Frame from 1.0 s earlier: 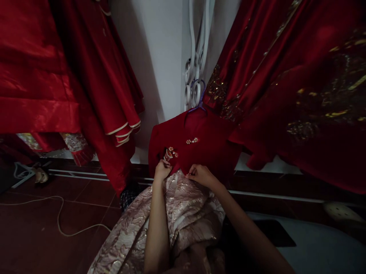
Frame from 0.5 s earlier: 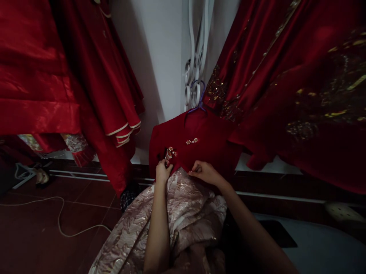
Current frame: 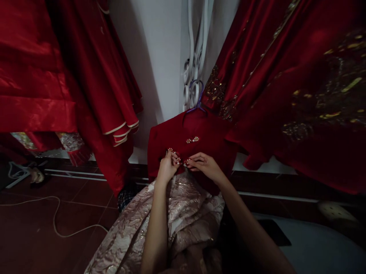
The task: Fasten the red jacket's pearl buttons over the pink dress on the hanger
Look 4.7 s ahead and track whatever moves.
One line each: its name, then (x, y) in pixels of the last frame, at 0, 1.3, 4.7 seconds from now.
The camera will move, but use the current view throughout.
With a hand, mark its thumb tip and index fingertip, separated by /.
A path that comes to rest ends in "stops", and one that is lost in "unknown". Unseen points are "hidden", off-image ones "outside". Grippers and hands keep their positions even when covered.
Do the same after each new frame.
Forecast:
left hand: (179, 164)/(179, 159) (183, 167)/(182, 163) (170, 165)/(169, 166)

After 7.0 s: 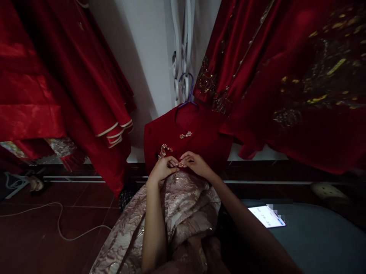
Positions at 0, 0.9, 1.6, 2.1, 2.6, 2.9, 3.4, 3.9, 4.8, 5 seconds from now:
red jacket with pearl buttons: (188, 142) (187, 141) (186, 140) (186, 142) (187, 142) (189, 141) (189, 144) (188, 144) (188, 137) (158, 154)
pink brocade dress: (176, 218) (176, 218) (176, 218) (176, 218) (176, 218) (176, 218) (176, 218) (176, 218) (177, 203) (178, 200)
left hand: (180, 170)/(179, 165) (179, 167)/(176, 166) (176, 159)/(175, 159) (168, 149)/(170, 148) (175, 142)/(178, 141) (191, 137)/(188, 135) (187, 137)/(188, 136) (177, 133)/(178, 126) (147, 139)/(147, 139) (153, 155)/(151, 149)
right hand: (182, 163)/(181, 160) (179, 167)/(177, 161) (182, 169)/(179, 161) (189, 175)/(186, 164) (190, 179)/(187, 167) (198, 180)/(193, 170) (196, 151)/(193, 143) (183, 120)/(197, 117) unknown

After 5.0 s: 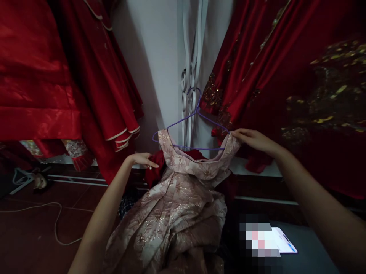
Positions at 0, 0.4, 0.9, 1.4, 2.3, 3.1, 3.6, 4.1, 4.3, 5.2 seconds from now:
pink brocade dress: (181, 209) (184, 213) (179, 213) (183, 212) (182, 215) (182, 217) (182, 218) (184, 218) (184, 217) (181, 214)
left hand: (158, 161)/(156, 156) (167, 132)/(168, 132) (157, 156)/(156, 158) (191, 156)/(189, 156) (196, 165)/(195, 165) (196, 164)/(194, 164) (196, 164)/(194, 164) (198, 165)/(196, 165) (202, 161)/(201, 162) (147, 141)/(150, 140)

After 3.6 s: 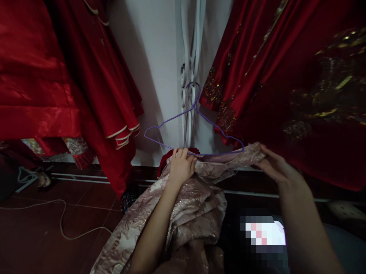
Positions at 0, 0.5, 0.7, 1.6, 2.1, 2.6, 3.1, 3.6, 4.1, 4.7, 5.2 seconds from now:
red jacket with pearl buttons: (165, 160) (165, 160) (165, 160) (165, 160) (165, 160) (165, 160) (153, 163) (151, 155) (163, 150) (164, 148) (172, 147)
pink brocade dress: (183, 213) (186, 213) (186, 212) (183, 210) (184, 208) (184, 207) (182, 210) (184, 211) (187, 212) (182, 221) (182, 221)
left hand: (196, 161)/(194, 160) (198, 161)/(196, 162) (202, 158)/(201, 158) (147, 138)/(150, 138) (164, 126)/(166, 127) (157, 154)/(154, 152) (151, 152)/(150, 153) (160, 123)/(157, 123) (178, 122)/(175, 119) (173, 112)/(171, 120) (177, 124)/(174, 125)

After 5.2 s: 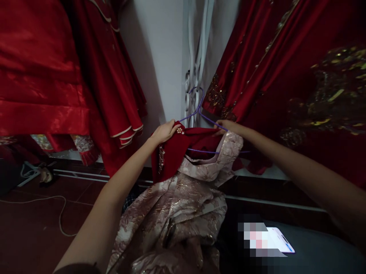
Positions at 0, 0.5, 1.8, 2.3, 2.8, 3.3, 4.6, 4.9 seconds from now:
red jacket with pearl buttons: (174, 148) (182, 144) (203, 138) (196, 152) stops
left hand: (180, 126)/(176, 127) (180, 127)/(177, 126) (180, 146)/(177, 132) (197, 137)/(197, 135) (192, 154)/(189, 148) (192, 154)/(190, 152) (196, 156)/(195, 153) (195, 156)/(196, 154)
right hand: (211, 136)/(216, 132) (249, 141)/(254, 137) (205, 152)/(205, 150) (197, 155)/(196, 150) (200, 157)/(197, 149) (203, 154)/(199, 147) (200, 154)/(196, 145) (199, 154)/(196, 146)

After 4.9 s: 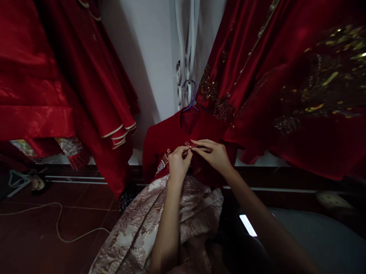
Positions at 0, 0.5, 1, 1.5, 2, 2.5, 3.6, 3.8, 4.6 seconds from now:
left hand: (191, 151)/(192, 149) (191, 147)/(195, 143) (191, 150)/(192, 144) (179, 156)/(181, 151) (186, 162)/(188, 156) (173, 157)/(174, 155) (169, 155)/(168, 150) (169, 156)/(168, 151) (167, 161)/(167, 157)
right hand: (195, 149)/(192, 140) (196, 145)/(192, 137) (193, 143)/(192, 137) (190, 167)/(194, 149) (216, 145)/(219, 144) (190, 160)/(187, 152) (172, 154)/(170, 147) (172, 153)/(170, 146) (186, 161)/(182, 161)

